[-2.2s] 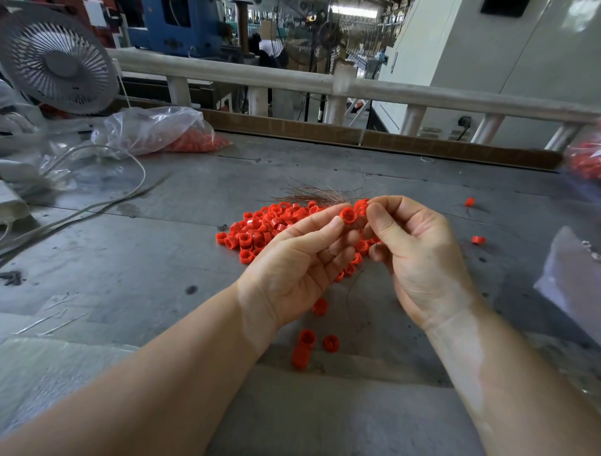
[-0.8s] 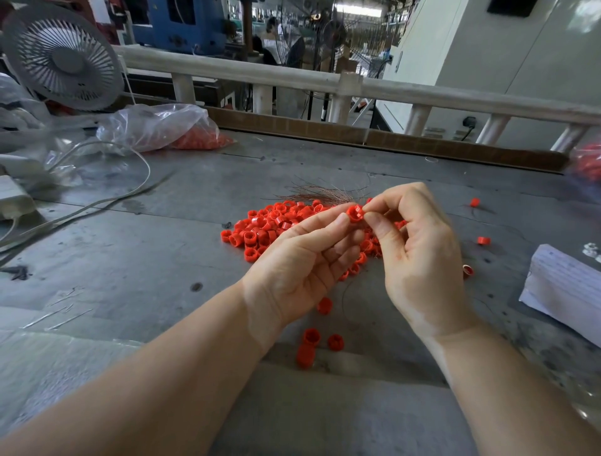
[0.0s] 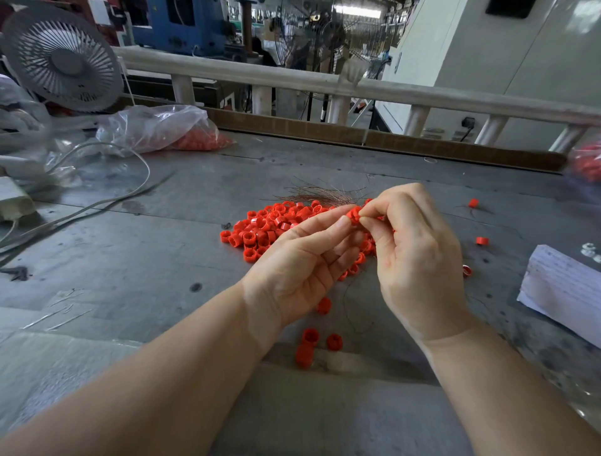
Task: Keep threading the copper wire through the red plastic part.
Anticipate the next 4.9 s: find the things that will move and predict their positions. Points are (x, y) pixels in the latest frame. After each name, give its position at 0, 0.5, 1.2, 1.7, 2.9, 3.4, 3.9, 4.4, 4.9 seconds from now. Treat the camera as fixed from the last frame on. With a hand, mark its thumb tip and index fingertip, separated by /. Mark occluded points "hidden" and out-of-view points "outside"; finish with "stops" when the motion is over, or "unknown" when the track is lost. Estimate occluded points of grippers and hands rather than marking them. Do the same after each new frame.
thin twisted copper wire: (346, 290) (346, 290) (343, 291) (342, 291) hidden hidden hidden (385, 272) (424, 266)
left hand: (353, 226)/(368, 210) (352, 228)/(365, 211) (346, 225)/(360, 210) (347, 226)/(358, 213) (345, 221)/(354, 214) (344, 223)/(357, 220) (349, 221)/(364, 216) (358, 228)/(370, 218) (358, 229)/(371, 215)
right hand: (372, 207)/(371, 218) (371, 209)/(371, 218) (367, 210)/(366, 219) (360, 213)/(359, 227) (354, 222)/(348, 219) (349, 225)/(349, 225) (349, 215)/(355, 216) (359, 218)/(350, 224) (366, 211)/(358, 222)

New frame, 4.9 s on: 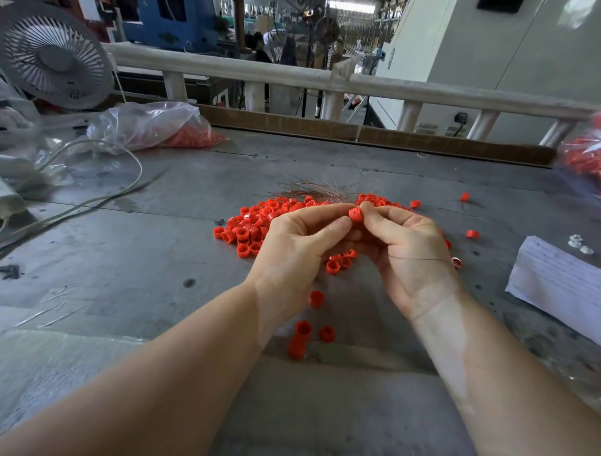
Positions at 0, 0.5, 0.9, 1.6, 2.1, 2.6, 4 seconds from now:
red plastic cap: (356, 214) (353, 215) (351, 218) (349, 208) hidden hidden (339, 213)
thin twisted copper wire: (413, 259) (417, 263) (443, 277) (363, 227) (354, 232) (334, 307) hidden
left hand: (349, 224)/(362, 209) (351, 221)/(358, 211) (353, 225)/(361, 211) (343, 209)/(357, 214) (349, 212)/(361, 211) (360, 220)/(363, 217) (338, 203)/(352, 212)
right hand: (356, 206)/(348, 217) (355, 204)/(346, 221) (351, 214)/(344, 223) (357, 203)/(344, 201) (355, 201)/(342, 202) (351, 203)/(320, 216) (339, 219)/(336, 198)

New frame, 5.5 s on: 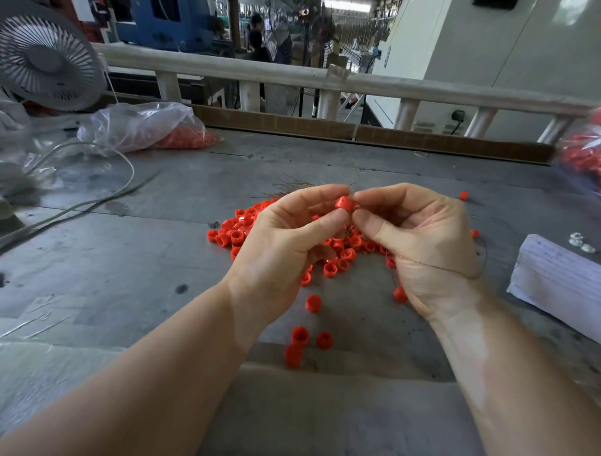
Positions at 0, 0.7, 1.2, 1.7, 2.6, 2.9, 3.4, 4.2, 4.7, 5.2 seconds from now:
red plastic cap: (345, 204) (344, 204) (346, 205) (346, 208) (341, 208) (342, 212) (344, 213) (346, 214) (339, 216) hidden
thin twisted copper wire: (451, 271) (451, 282) (440, 273) (441, 273) (435, 277) (440, 281) (443, 283) (444, 286) (385, 296) (442, 312)
left hand: (350, 218)/(359, 197) (348, 217)/(357, 197) (351, 218)/(361, 201) (341, 211)/(360, 199) (346, 219)/(353, 197) (343, 219)/(349, 198) (344, 223)/(355, 203) (344, 222)/(359, 208) (343, 222)/(345, 206) (354, 234)/(358, 207)
right hand: (350, 215)/(355, 196) (345, 211)/(358, 202) (349, 212)/(362, 207) (351, 212)/(365, 208) (343, 210)/(350, 218) (340, 219)/(345, 226) (341, 224)/(349, 232) (341, 227)/(351, 234) (342, 214)/(338, 229) (349, 219)/(350, 241)

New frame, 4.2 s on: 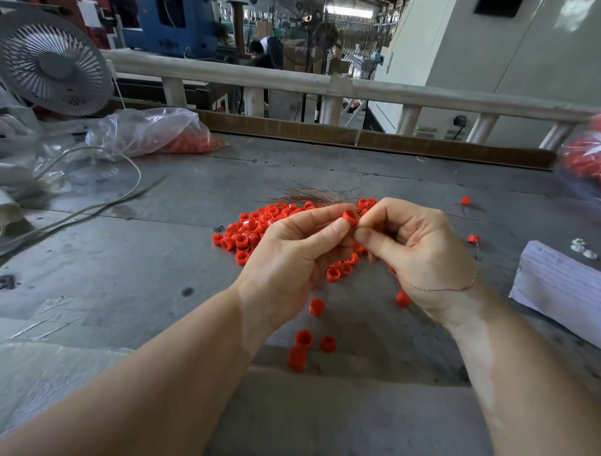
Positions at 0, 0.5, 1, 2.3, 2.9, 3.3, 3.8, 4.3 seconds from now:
thin twisted copper wire: (446, 290) (387, 300) (444, 315) (446, 340) (450, 307) (440, 308) (433, 312) (456, 320)
left hand: (348, 227)/(362, 213) (346, 226)/(348, 211) (357, 238)/(361, 211) (364, 254)/(371, 231) (350, 234)/(364, 218) (352, 232)/(361, 210) (345, 230)/(362, 212) (360, 234)/(368, 214)
right hand: (344, 231)/(354, 238) (346, 218)/(342, 233) (352, 224)/(353, 245) (339, 237)/(338, 252) (357, 215)/(342, 243) (359, 211)/(337, 224) (355, 215)/(336, 226) (366, 199)/(354, 247)

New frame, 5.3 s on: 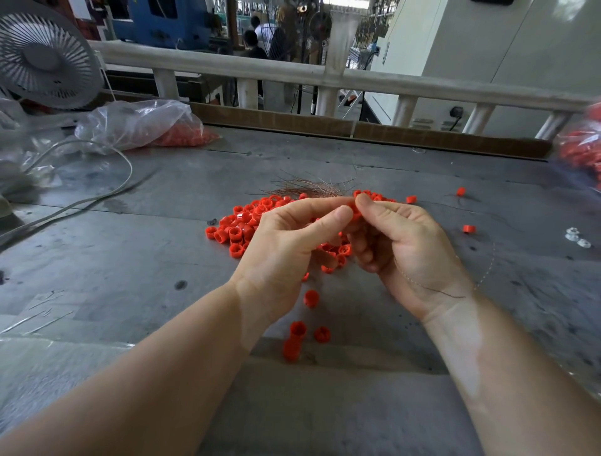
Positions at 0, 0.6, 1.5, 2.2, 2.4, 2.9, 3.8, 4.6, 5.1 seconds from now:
red plastic cap: (355, 211) (356, 209) (338, 206) (339, 204) (340, 205) (341, 209) (354, 204) (357, 206) (334, 198)
thin twisted copper wire: (460, 296) (456, 293) (438, 288) (446, 289) (447, 289) (378, 273) (392, 249) (405, 253) (363, 213)
left hand: (351, 212)/(364, 204) (348, 219)/(373, 203) (345, 215)/(356, 204) (342, 214)/(354, 207) (343, 214)/(356, 205) (343, 219)/(351, 200) (354, 221)/(363, 206) (360, 215)/(370, 198) (341, 207)/(341, 209)
right hand: (356, 197)/(330, 222) (363, 194)/(345, 221) (338, 210)/(345, 227) (343, 212)/(347, 227) (339, 211)/(345, 227) (346, 203)/(342, 216) (364, 197)/(356, 222) (363, 194)/(367, 234) (343, 213)/(338, 214)

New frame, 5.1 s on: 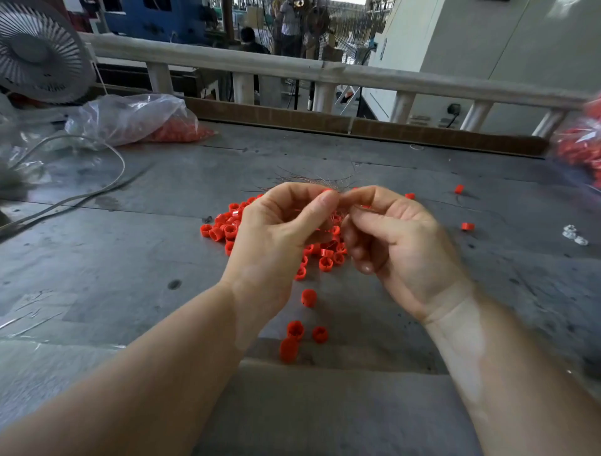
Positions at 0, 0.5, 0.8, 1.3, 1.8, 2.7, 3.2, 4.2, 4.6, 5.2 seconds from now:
red plastic cap: (332, 193) (334, 195) (421, 172) (445, 215) stops
thin twisted copper wire: (362, 209) (366, 197) (451, 191) (475, 211) (464, 204) (440, 187) stops
red plastic cap: hidden hidden hidden hidden hidden hidden hidden (318, 259) (325, 240) (328, 195)
left hand: (339, 203)/(339, 204) (332, 204)/(330, 200) (330, 206)/(334, 210) (322, 217)/(328, 213) (317, 233)/(322, 223) (314, 240)/(320, 221) (317, 238)/(318, 221) (343, 258)/(339, 245) (337, 239)/(339, 226) (328, 201)/(337, 184)
right hand: (341, 209)/(336, 210) (389, 188)/(378, 192) (469, 194)/(454, 191) (486, 223)/(466, 214) (433, 235)/(436, 171) (354, 241)/(336, 223) (362, 233)/(339, 217) (353, 217)/(347, 216) (353, 211)/(348, 214) (344, 201)/(335, 201)

